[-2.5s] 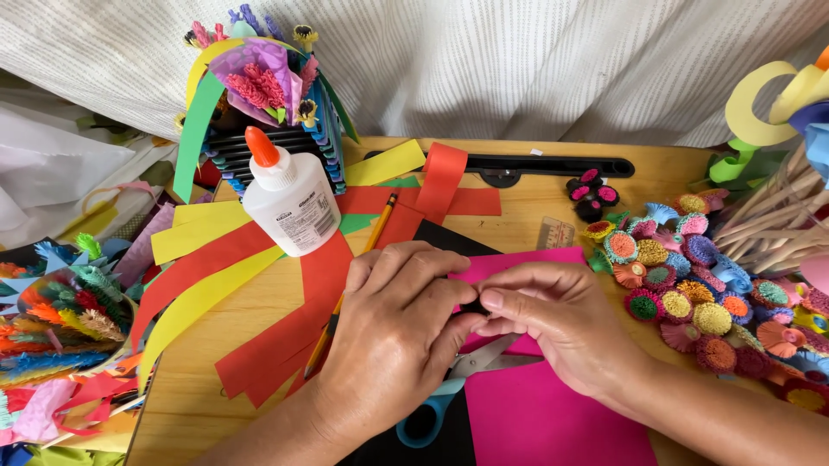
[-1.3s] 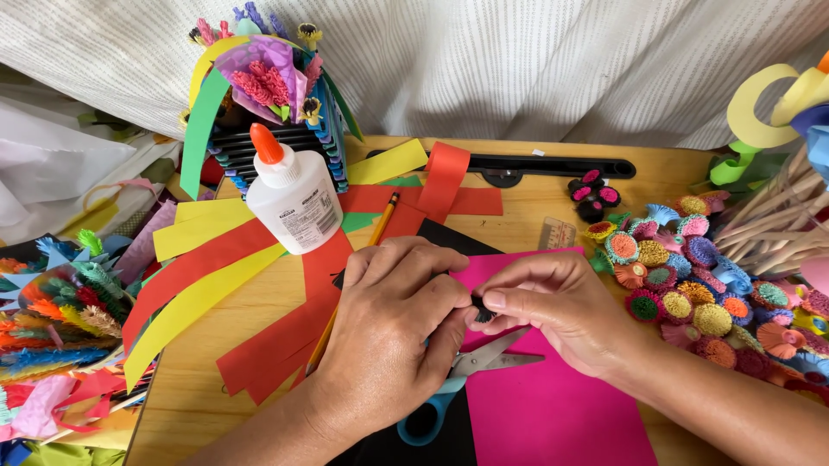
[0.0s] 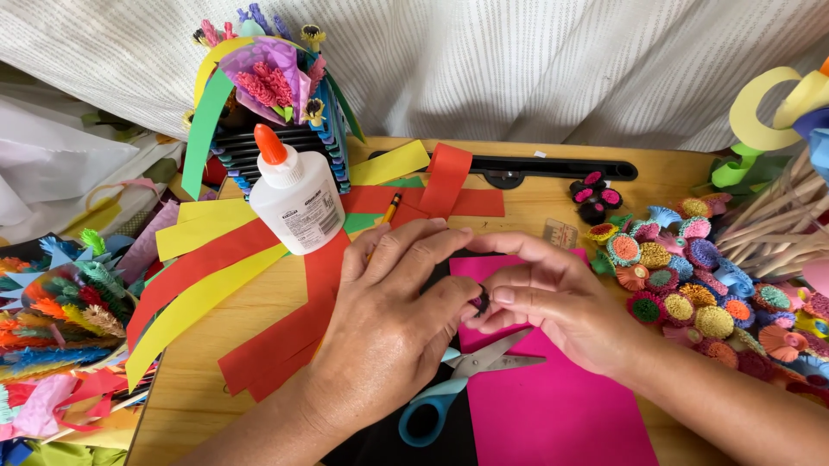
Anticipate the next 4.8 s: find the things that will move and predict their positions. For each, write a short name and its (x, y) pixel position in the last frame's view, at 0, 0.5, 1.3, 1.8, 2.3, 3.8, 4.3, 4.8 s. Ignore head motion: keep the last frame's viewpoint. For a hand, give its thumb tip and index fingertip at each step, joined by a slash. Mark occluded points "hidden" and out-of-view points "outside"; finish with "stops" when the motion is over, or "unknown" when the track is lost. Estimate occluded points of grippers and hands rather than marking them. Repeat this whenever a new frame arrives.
black fringed paper coil with pink center: (481, 302) (474, 301) (482, 302) (483, 309) (487, 324) (475, 298) (480, 302) (483, 311)
left hand: (460, 298)/(471, 293) (473, 295)/(456, 296) (469, 314)/(464, 315) (471, 314)/(462, 313) (477, 314)/(468, 317) (479, 301)/(463, 288) (470, 307)/(457, 308) (456, 312)/(462, 314)
right hand: (497, 297)/(470, 245) (495, 307)/(472, 286) (496, 296)/(488, 285) (494, 305)/(486, 294) (495, 316)/(484, 311) (495, 307)/(481, 283) (495, 299)/(485, 286) (494, 307)/(486, 298)

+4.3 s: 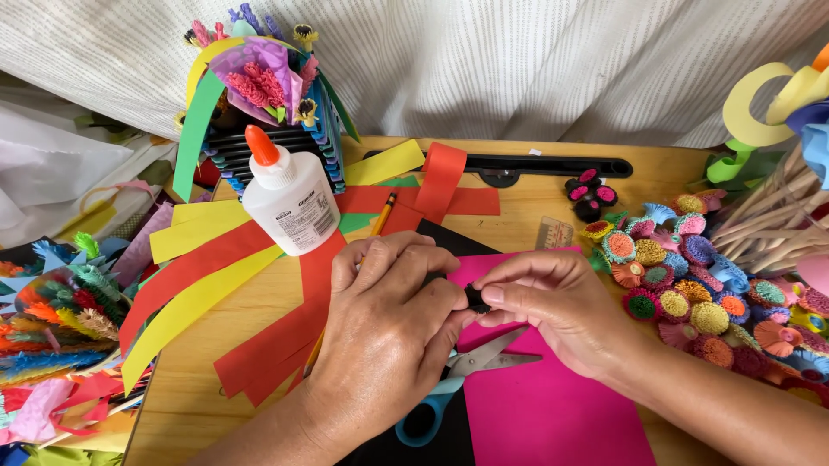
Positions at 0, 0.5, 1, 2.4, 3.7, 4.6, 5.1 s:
black fringed paper coil with pink center: (477, 299) (480, 308) (484, 329) (465, 304) (486, 322) (465, 297) (472, 303)
left hand: (466, 304)/(454, 305) (452, 309)/(458, 311) (452, 320)/(461, 321) (479, 301)/(451, 303) (478, 317)/(468, 309) (466, 296)/(451, 297) (474, 308)/(460, 304)
right hand: (492, 296)/(482, 283) (491, 304)/(483, 295) (493, 324)/(481, 318) (483, 305)/(474, 290) (504, 310)/(480, 308) (493, 305)/(471, 277) (489, 302)/(478, 286)

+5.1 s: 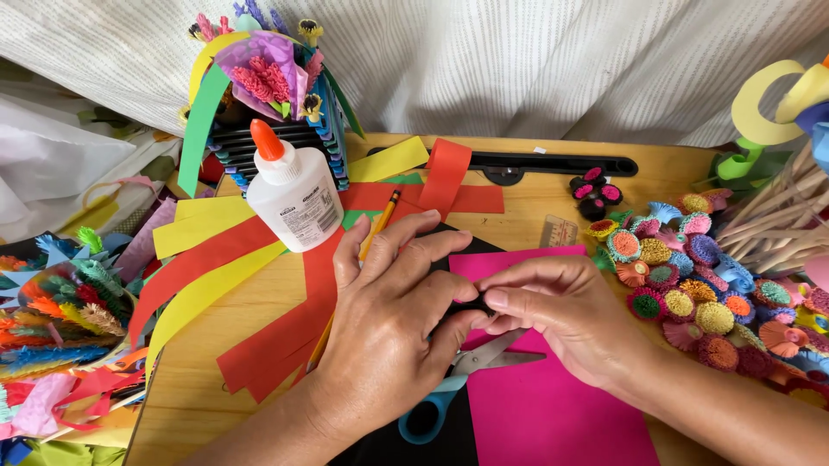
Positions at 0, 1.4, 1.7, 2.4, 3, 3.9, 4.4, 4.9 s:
black fringed paper coil with pink center: (478, 302) (488, 321) (475, 295) (479, 298) (480, 304) (487, 325) (471, 299) (480, 302)
left hand: (481, 306)/(467, 302) (453, 317)/(503, 305) (473, 292)/(456, 297) (477, 310)/(468, 293) (463, 299)/(460, 308) (454, 313)/(508, 307) (458, 283)/(456, 291) (474, 313)/(464, 296)
right hand: (494, 300)/(483, 284) (497, 310)/(487, 282) (505, 292)/(478, 269) (497, 294)/(489, 280) (493, 301)/(483, 287) (499, 311)/(475, 269) (494, 299)/(476, 280) (491, 295)/(481, 279)

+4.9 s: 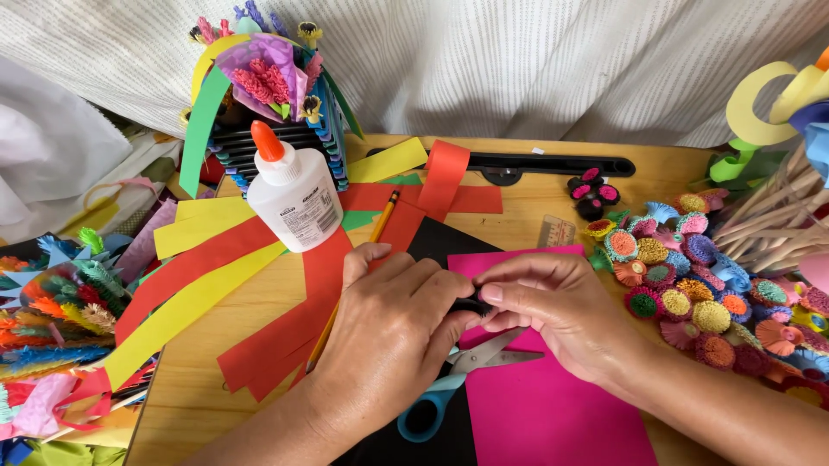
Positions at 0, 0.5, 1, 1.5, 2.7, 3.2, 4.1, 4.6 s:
black fringed paper coil with pink center: (479, 300) (476, 301) (480, 313) (484, 317) (465, 283) (478, 300) (480, 308) (482, 314)
left hand: (473, 311)/(463, 294) (457, 313)/(454, 313) (466, 314)/(454, 314) (463, 316)/(460, 312) (467, 285)/(461, 276) (485, 309)/(470, 288) (461, 306)/(462, 306) (468, 317)/(466, 297)
right hand: (490, 294)/(480, 278) (489, 300)/(478, 281) (489, 310)/(481, 296) (493, 325)/(480, 306) (494, 310)/(473, 270) (495, 296)/(487, 284) (488, 303)/(483, 293) (496, 315)/(481, 302)

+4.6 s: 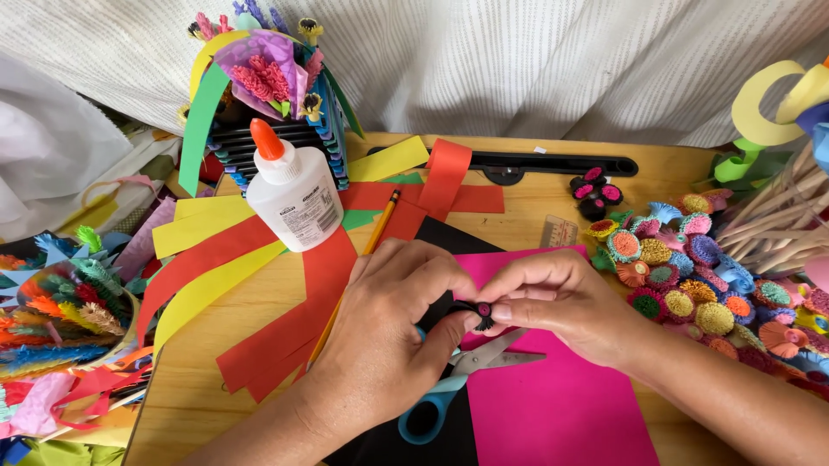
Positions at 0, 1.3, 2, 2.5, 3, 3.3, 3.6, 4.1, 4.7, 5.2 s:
black fringed paper coil with pink center: (483, 313) (477, 295) (478, 311) (487, 308) (494, 288) (494, 271) (492, 266) (495, 264) (491, 266) (488, 269)
white glue bottle with orange cap: (294, 193) (294, 193) (294, 193) (294, 193) (294, 193) (294, 193) (294, 193) (319, 202) (328, 196) (329, 187)
left hand: (469, 316)/(467, 296) (477, 307)/(467, 290) (464, 307)/(463, 309) (466, 307)/(468, 310) (460, 294)/(468, 301) (424, 264)/(417, 248) (293, 182)/(182, 130) (331, 211)/(298, 162) (336, 207)/(317, 154) (358, 195)/(307, 157)
right hand: (497, 314)/(482, 301) (494, 296)/(483, 276) (489, 306)/(479, 292) (483, 328)/(479, 301) (498, 301)/(497, 290) (501, 282)/(498, 271) (493, 279)/(497, 265) (496, 280)/(500, 262) (494, 281)/(495, 266) (495, 276)/(492, 263)

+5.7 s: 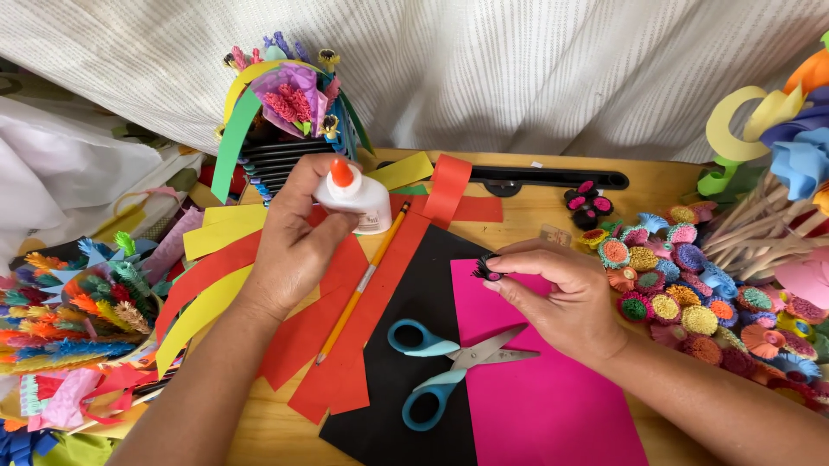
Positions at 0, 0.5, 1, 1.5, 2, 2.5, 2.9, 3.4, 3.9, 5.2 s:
black fringed paper coil with pink center: (488, 267) (488, 268) (487, 268) (486, 269) (486, 269) (486, 269) (487, 271) (486, 271) (492, 264) (493, 288)
left hand: (350, 216)/(354, 171) (335, 218)/(337, 165) (364, 214)/(330, 161) (371, 209)/(304, 165) (373, 206)/(320, 143) (377, 207)/(307, 164) (377, 212)/(305, 167) (372, 207)/(320, 167) (379, 215)/(310, 170) (459, 330)/(478, 295)
right hand: (493, 276)/(491, 263) (491, 277)/(492, 265) (491, 277)/(490, 265) (489, 281)/(489, 268) (489, 282)/(489, 269) (491, 281)/(489, 268) (491, 283)/(489, 269) (489, 283)/(490, 270) (493, 281)/(496, 263) (497, 298)/(495, 288)

